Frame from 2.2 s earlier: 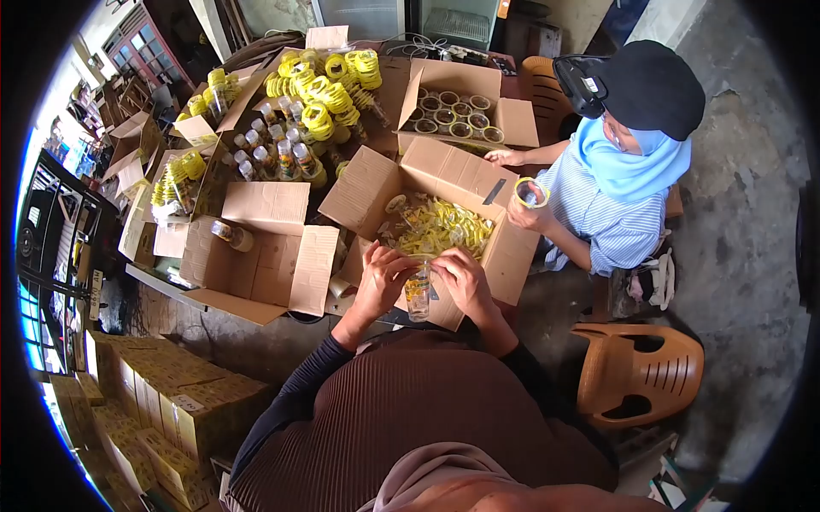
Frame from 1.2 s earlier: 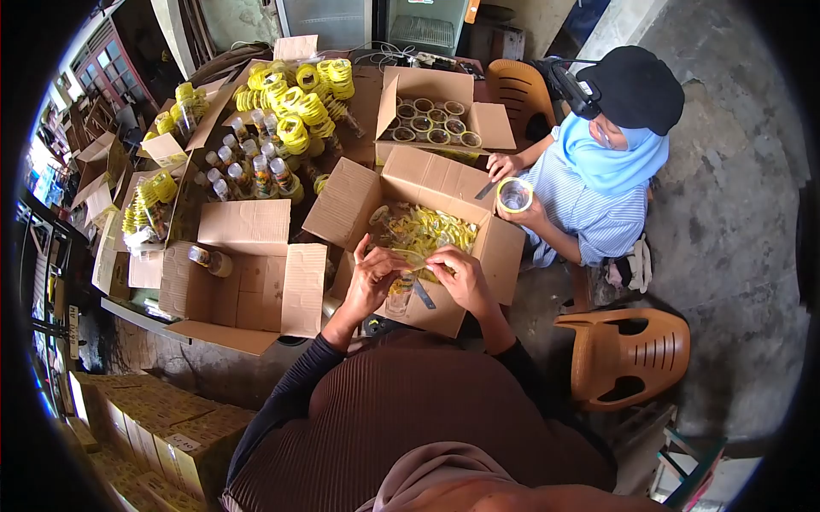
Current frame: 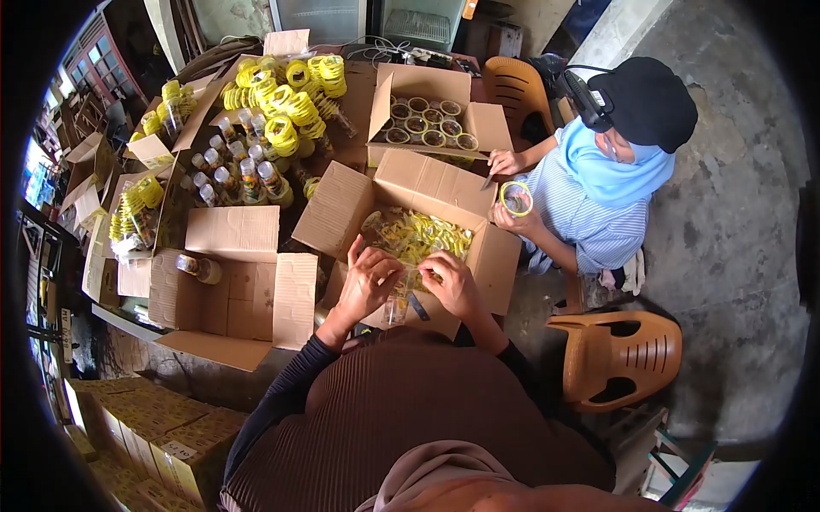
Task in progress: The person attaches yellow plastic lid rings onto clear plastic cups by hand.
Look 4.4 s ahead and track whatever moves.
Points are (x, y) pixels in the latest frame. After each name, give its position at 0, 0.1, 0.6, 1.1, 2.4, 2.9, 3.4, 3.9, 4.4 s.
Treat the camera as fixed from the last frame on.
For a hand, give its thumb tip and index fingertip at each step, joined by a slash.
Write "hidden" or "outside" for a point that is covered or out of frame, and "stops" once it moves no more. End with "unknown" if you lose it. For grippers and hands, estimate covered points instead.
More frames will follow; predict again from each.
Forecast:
clear plastic cup with yellow rim: (400, 293) (400, 293) (398, 276) (392, 286) (387, 271) (386, 271) (391, 274) (402, 268) (398, 266)
left hand: (400, 271)/(400, 266) (402, 273)/(402, 269) (404, 281)/(406, 277) (395, 271)/(398, 268) (390, 272)/(394, 269) (382, 271)/(384, 267) (392, 277)/(391, 269) (400, 284)/(401, 266) (390, 264)/(391, 253)
right hand: (421, 271)/(424, 266) (422, 274)/(424, 267) (440, 246)/(439, 242) (418, 272)/(420, 266) (412, 269)/(414, 264) (416, 260)/(414, 249) (415, 269)/(416, 265) (418, 263)/(421, 257) (410, 272)/(416, 262)

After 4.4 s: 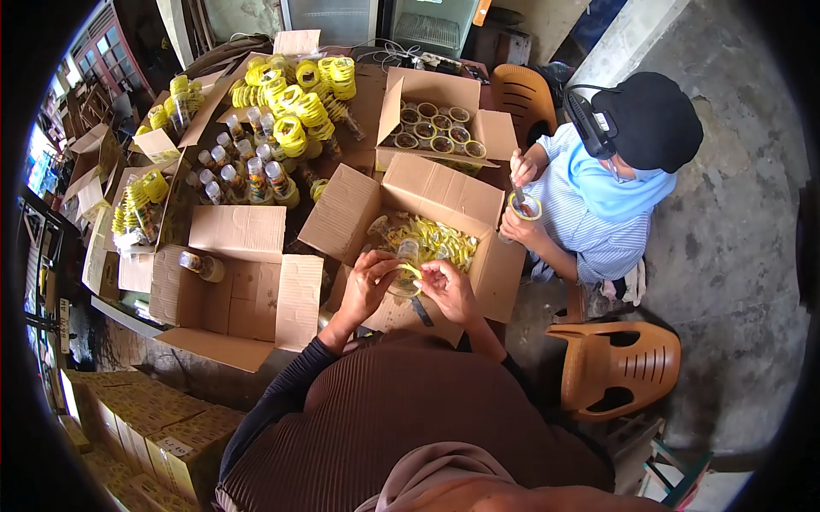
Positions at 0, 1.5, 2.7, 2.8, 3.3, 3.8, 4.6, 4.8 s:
clear plastic cup with yellow rim: (405, 273) (389, 265) (427, 315) (418, 319) (386, 297) (400, 303) stops
small metal knife blade: (422, 312) (422, 312) hidden hidden (422, 310) (425, 297) (420, 297) (417, 295)
left hand: (397, 270)/(398, 260) (379, 252)/(378, 249) (415, 331)/(434, 286) (408, 333)/(427, 290) (400, 316)/(386, 280) (407, 316)/(390, 286) (413, 313)/(399, 284) (410, 311)/(398, 284)
right hand: (417, 278)/(423, 269) (444, 263)/(440, 257) (446, 304)/(449, 299) (434, 304)/(437, 299) (426, 308)/(432, 295) (429, 299)/(434, 292) (431, 307)/(429, 298) (425, 301)/(424, 294)

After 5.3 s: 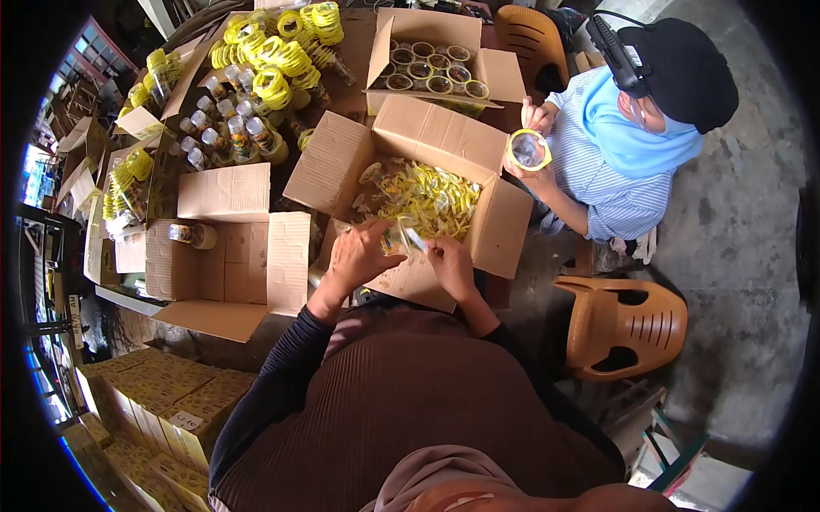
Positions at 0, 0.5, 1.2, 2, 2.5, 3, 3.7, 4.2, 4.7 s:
clear plastic cup with yellow rim: (396, 239) (393, 232) (395, 207) (415, 228) (400, 257) (382, 251) (408, 250) (409, 244) (425, 223)
small metal knife blade: (416, 239) (419, 265) (419, 265) (419, 265) (419, 265) (419, 265) (426, 265) (429, 247) (455, 235)
left hand: (400, 255)/(390, 221) (394, 248)/(392, 209) (408, 235)/(408, 199) (415, 239)/(415, 229) (401, 251)/(397, 243) (372, 246)/(369, 233) (398, 242)/(394, 231) (399, 239)/(394, 226) (418, 214)/(410, 206)
right hand: (429, 246)/(430, 240) (426, 240)/(428, 233) (416, 216)/(414, 210) (423, 231)/(427, 228) (475, 231)/(472, 228) (452, 245)/(454, 229) (430, 257)/(434, 251) (440, 248)/(443, 244) (464, 237)/(464, 236)

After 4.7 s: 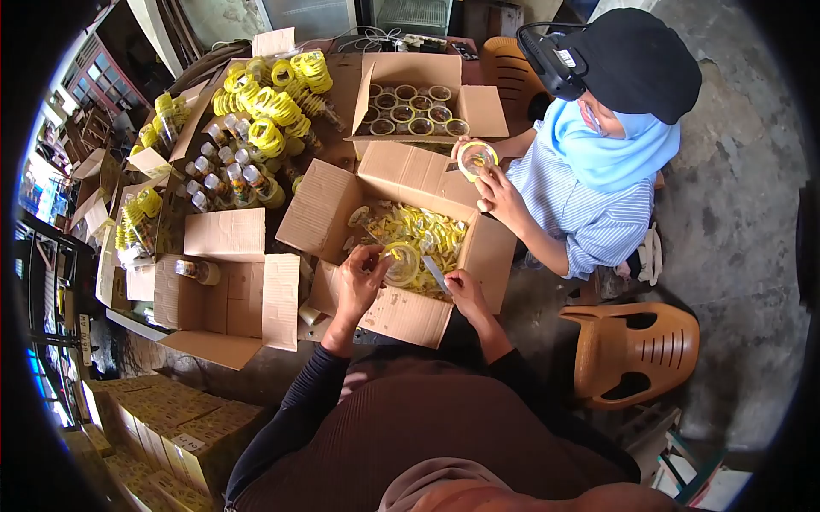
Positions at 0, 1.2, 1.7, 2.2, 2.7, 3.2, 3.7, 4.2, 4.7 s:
clear plastic cup with yellow rim: (397, 262) (356, 252) (338, 239) (338, 239) (335, 240) (348, 244) (374, 247) (370, 247) (361, 249)
small metal knife blade: (436, 273) (400, 251) (389, 259) (398, 268) (404, 275) (404, 298) stops
left hand: (389, 254)/(383, 247) (373, 258)/(369, 248) (367, 254)/(365, 252) (371, 252)/(367, 253) (366, 253)/(362, 253) (369, 256)/(367, 253) (381, 267)/(378, 266) (370, 251)/(369, 247) (355, 242)/(347, 242)
right hand: (445, 275)/(446, 274) (411, 262)/(409, 250) (393, 266)/(389, 256) (394, 263)/(390, 252) (414, 279)/(414, 274) (411, 291)/(417, 283) (394, 267)/(397, 260) (394, 245)/(393, 242) (392, 247)/(393, 238)

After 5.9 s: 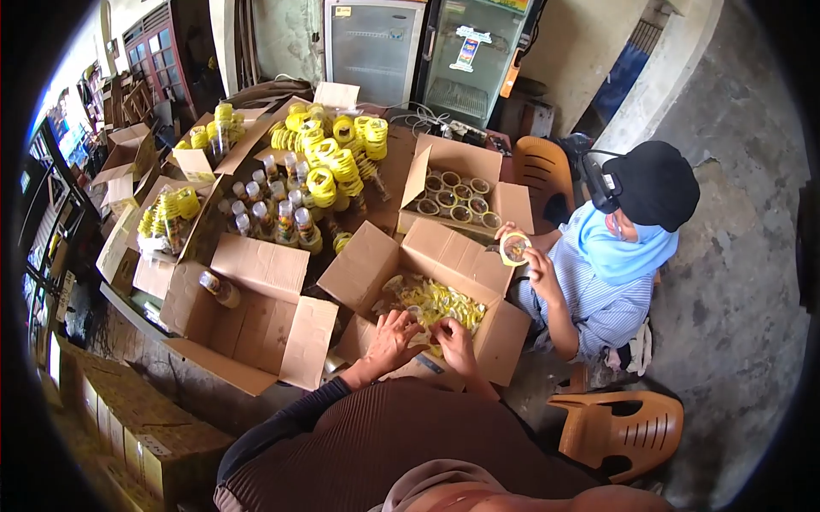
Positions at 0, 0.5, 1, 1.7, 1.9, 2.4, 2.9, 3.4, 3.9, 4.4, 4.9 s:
clear plastic cup with yellow rim: (418, 326) (404, 330) (416, 348) (445, 366) (442, 360) (440, 349) (419, 345) (411, 355) (406, 343) (404, 325) (409, 327)
left hand: (424, 344)/(422, 327) (411, 347)/(408, 337) (417, 365)/(417, 359) (443, 374)/(441, 370) (441, 364)/(440, 359) (451, 357)/(443, 330) (434, 361)/(414, 320) (428, 360)/(426, 325) (420, 353)/(411, 325) (418, 336)/(410, 317) (419, 340)/(415, 312)
right hand: (434, 322)/(434, 325) (418, 327)/(416, 331) (426, 344)/(429, 349) (453, 363)/(457, 358) (453, 380)/(457, 377) (461, 347)/(466, 344) (437, 351)/(440, 344) (439, 351)/(439, 348) (427, 343)/(429, 341) (423, 321)/(424, 321) (427, 322)/(424, 323)

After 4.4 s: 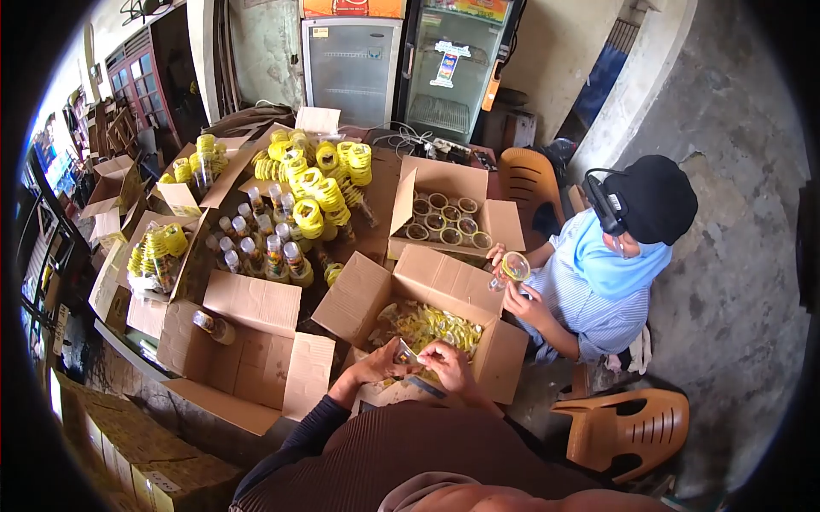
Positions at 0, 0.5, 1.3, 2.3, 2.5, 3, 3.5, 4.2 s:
clear plastic cup with yellow rim: (402, 357) (408, 359) (412, 354) (402, 370) (402, 374) (400, 370) (424, 377) (438, 365)
left hand: (418, 369)/(408, 348) (419, 370)/(412, 343) (422, 361)/(405, 333) (413, 377)/(392, 347) (416, 381)/(394, 349) (413, 379)/(396, 346) (436, 386)/(423, 354) (446, 373)/(438, 346)
right hand: (422, 353)/(423, 352) (426, 353)/(423, 354) (475, 325)/(469, 329) (456, 377)/(456, 376) (459, 377)/(458, 374) (434, 389)/(441, 377) (438, 390)/(440, 379) (455, 391)/(454, 387)

